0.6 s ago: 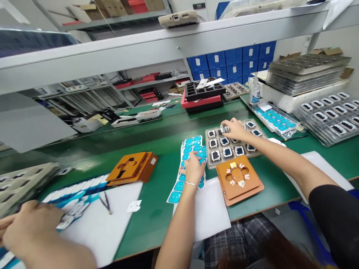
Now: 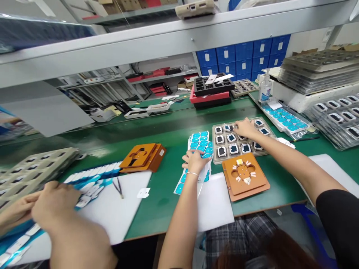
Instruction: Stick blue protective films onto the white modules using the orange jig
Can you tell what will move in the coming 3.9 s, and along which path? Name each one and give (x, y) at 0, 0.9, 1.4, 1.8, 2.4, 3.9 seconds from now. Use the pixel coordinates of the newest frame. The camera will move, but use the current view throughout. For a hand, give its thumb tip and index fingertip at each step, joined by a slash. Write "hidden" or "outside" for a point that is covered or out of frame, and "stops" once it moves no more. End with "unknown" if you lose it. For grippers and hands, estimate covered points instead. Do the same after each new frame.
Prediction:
white square module: (236, 127) (254, 157) (254, 156) (251, 158) (245, 164) (242, 163)
white backing sheet of blue films: (192, 161) (200, 155) stops
left hand: (210, 158)/(204, 156) (243, 175)/(249, 169) (244, 180)/(246, 175) (246, 180)/(246, 172) (242, 174)/(240, 171) (246, 180)/(239, 162)
right hand: (233, 129)/(236, 126) (260, 162)/(254, 162) (258, 168)/(255, 165) (257, 172)/(252, 167) (247, 180)/(249, 171) (247, 178)/(242, 168)

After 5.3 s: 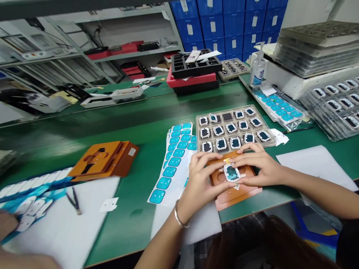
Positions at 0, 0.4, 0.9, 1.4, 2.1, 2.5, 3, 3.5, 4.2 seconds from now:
white square module: (232, 173) (239, 169) (241, 163) (243, 156) (240, 116) (236, 115) (231, 115) (226, 115) (226, 115)
blue protective film: (232, 173) (237, 168) (240, 163) (242, 155) hidden hidden hidden hidden hidden
left hand: (235, 183)/(230, 165) (241, 189)/(238, 157) (234, 180)/(240, 161) (191, 148)/(189, 144) (192, 149)/(188, 148) (194, 150)/(189, 146) (195, 151)/(190, 146) (196, 150)/(190, 145) (193, 149)/(191, 141)
right hand: (238, 181)/(231, 168) (241, 184)/(238, 158) (243, 174)/(239, 154) (245, 163)/(242, 148) (231, 121)/(237, 115) (222, 116)/(219, 112) (209, 122)/(211, 122) (207, 136)/(203, 132) (204, 133)/(204, 128)

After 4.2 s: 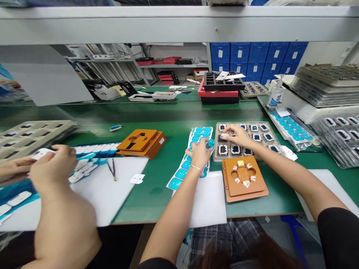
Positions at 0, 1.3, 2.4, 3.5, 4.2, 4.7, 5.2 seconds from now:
white square module: (225, 137) (252, 164) (248, 168) (244, 170) (249, 169) (254, 161) (257, 157)
blue protective film: hidden (242, 173) (243, 171) (243, 172) (246, 172) (252, 162) (256, 157)
white backing sheet of blue films: (191, 157) (194, 156) (194, 156) (194, 156) (194, 156) (194, 156) (198, 153)
left hand: (210, 149)/(210, 142) (234, 171)/(243, 172) (245, 183)/(238, 162) (244, 181)/(240, 164) (251, 193)/(253, 158) (236, 168)/(240, 158) (203, 154)/(193, 152)
right hand: (223, 137)/(223, 133) (257, 171)/(251, 166) (253, 174)/(249, 170) (248, 178)/(246, 174) (247, 182)/(249, 165) (254, 172)/(253, 157) (256, 165)/(257, 152)

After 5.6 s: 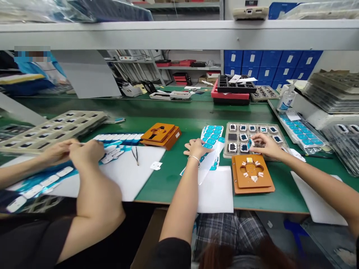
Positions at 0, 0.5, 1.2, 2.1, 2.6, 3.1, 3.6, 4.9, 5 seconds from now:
white square module: (251, 144) (231, 136) stops
white square module: (232, 147) (232, 147) (234, 147) (259, 164) (258, 164) (258, 165) (250, 169) (259, 162) (261, 160)
blue protective film: hidden hidden hidden (250, 168) (251, 168) (251, 166) (251, 167) (259, 159) (261, 158)
left hand: (213, 151)/(204, 145) (209, 146)/(209, 141) (239, 158)/(244, 160) (242, 169)/(255, 172) (243, 169)/(252, 172) (246, 172)/(253, 166) (250, 175)/(250, 160) (257, 185)/(266, 166) (255, 180)/(264, 169)
right hand: (250, 149)/(252, 140) (233, 139)/(231, 137) (235, 154)/(231, 153) (262, 172)/(263, 172) (265, 170)/(261, 164) (263, 172)/(260, 166) (255, 176)/(254, 170) (264, 163)/(259, 154) (267, 160)/(260, 153)

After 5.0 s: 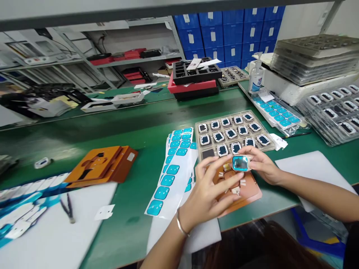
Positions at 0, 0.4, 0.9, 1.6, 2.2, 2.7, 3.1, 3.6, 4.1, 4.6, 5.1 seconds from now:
white square module: (241, 163) (243, 161) (223, 145) (212, 154) (207, 155) stops
white square module: (203, 128) (203, 128) (203, 128) (203, 128) (203, 128) (203, 128) (201, 126) (217, 139) (241, 170) (238, 171) (241, 165)
blue protective film: (240, 163) (241, 163) (220, 147) hidden hidden hidden hidden hidden hidden hidden hidden
white backing sheet of blue films: (172, 170) (171, 168) (175, 166) (176, 166) (176, 166) (175, 166) (174, 166) (175, 166) (165, 176) (171, 170) (171, 170)
left hand: (237, 196)/(245, 179) (189, 150)/(183, 144) (189, 152)/(177, 149) (189, 153)/(177, 150) (190, 153)/(179, 150) (190, 155)/(177, 150) (190, 154)/(178, 151) (190, 154)/(179, 150) (185, 152)/(188, 148) (227, 182)/(235, 181) (237, 199)/(237, 183)
right hand: (246, 166)/(238, 155) (248, 166)/(239, 153) (223, 151)/(221, 140) (208, 142)/(203, 136) (209, 161)/(213, 156) (206, 135)/(201, 132) (205, 132)/(201, 129) (222, 141)/(222, 135) (250, 170)/(245, 170) (248, 180)/(244, 178) (240, 175)/(238, 169)

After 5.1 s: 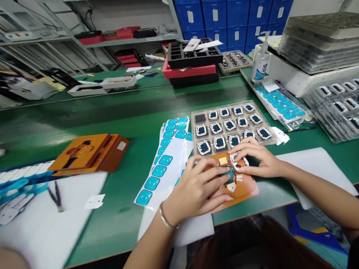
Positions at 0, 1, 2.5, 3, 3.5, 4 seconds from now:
white square module: (239, 161) (226, 172) (242, 170) (254, 152) (205, 115) (196, 117)
blue protective film: (229, 176) (227, 173) (241, 169) (254, 151) hidden hidden
left hand: (233, 195)/(233, 179) (230, 187)/(226, 162) (232, 182)/(236, 168) (218, 178)/(223, 164) (193, 147)/(191, 143) (200, 151)/(198, 143)
right hand: (237, 170)/(236, 164) (233, 185)/(231, 176) (246, 186)/(240, 155) (260, 158)/(249, 139) (205, 123)/(205, 113) (243, 119)/(245, 118)

